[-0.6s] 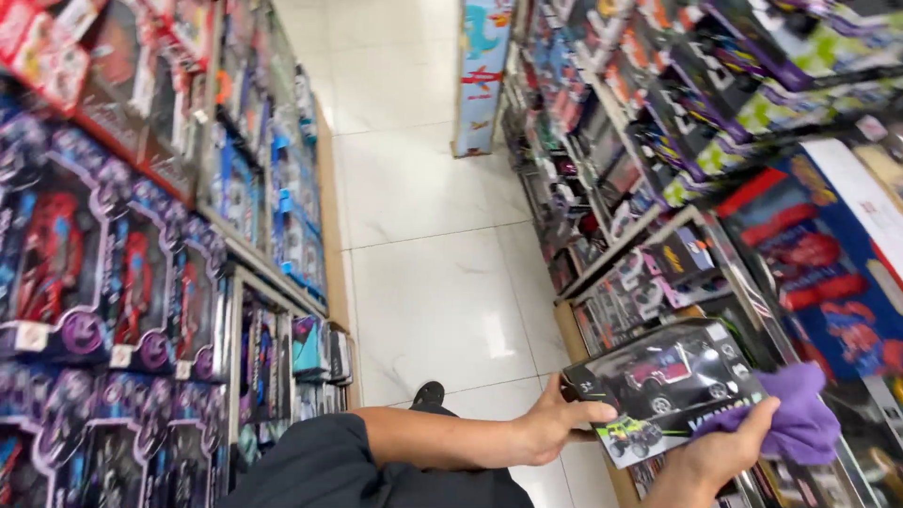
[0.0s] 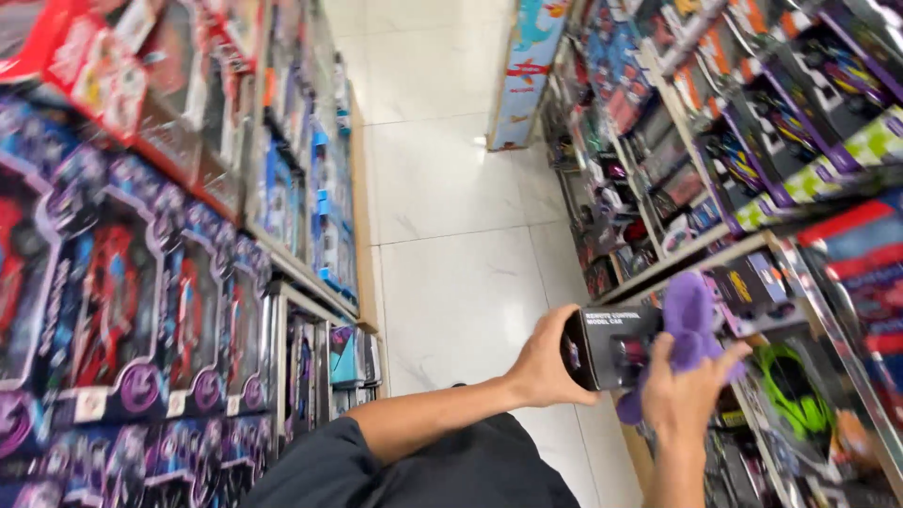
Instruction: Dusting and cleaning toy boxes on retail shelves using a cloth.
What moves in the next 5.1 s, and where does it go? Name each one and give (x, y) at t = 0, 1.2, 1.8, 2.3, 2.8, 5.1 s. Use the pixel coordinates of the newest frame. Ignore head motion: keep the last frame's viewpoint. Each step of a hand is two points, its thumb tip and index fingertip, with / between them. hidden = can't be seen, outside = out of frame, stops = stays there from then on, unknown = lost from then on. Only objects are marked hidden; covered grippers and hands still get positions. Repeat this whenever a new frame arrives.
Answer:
black toy jeep box: (628, 347) (717, 444) outside outside outside hidden
purple cleaning cloth: (684, 332) outside outside outside outside hidden
left hand: (598, 393)/(583, 311) (686, 455)/(717, 437) outside (852, 407)/outside outside (702, 74)/(683, 9)
right hand: (649, 338)/(685, 319) outside outside outside outside unknown

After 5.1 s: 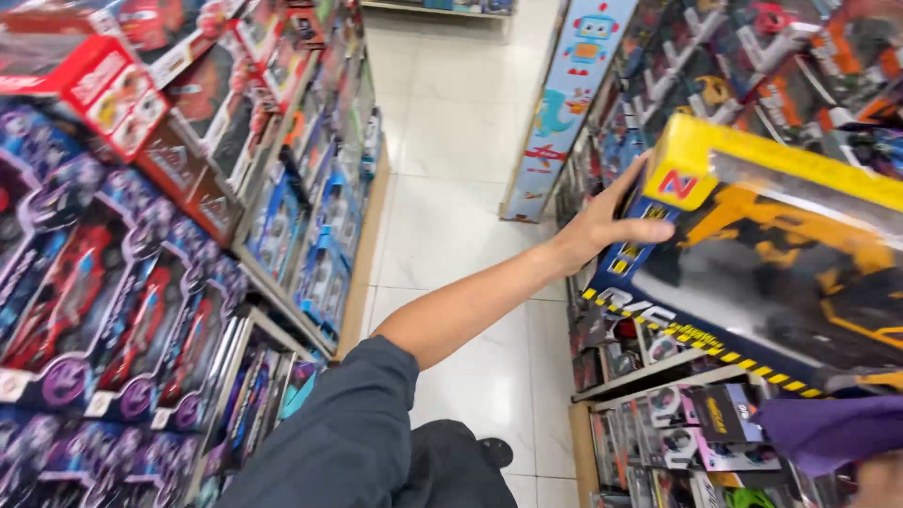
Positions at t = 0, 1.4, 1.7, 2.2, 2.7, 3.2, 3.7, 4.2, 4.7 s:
purple cleaning cloth: hidden (424, 400) (461, 318) (406, 270) (423, 313) (482, 301) (611, 337) outside outside
yellow remote control excavator box: (769, 254) (467, 372) (407, 374) (361, 352) (407, 340) (450, 325) (447, 307) (631, 336) outside
left hand: (662, 231)/(658, 150) (391, 419)/(367, 388) (362, 428)/(326, 393) (322, 423)/(271, 397) (375, 407)/(304, 354) (403, 385)/(353, 306) (332, 310)/(349, 283) (508, 252)/(562, 235) (800, 476)/outside

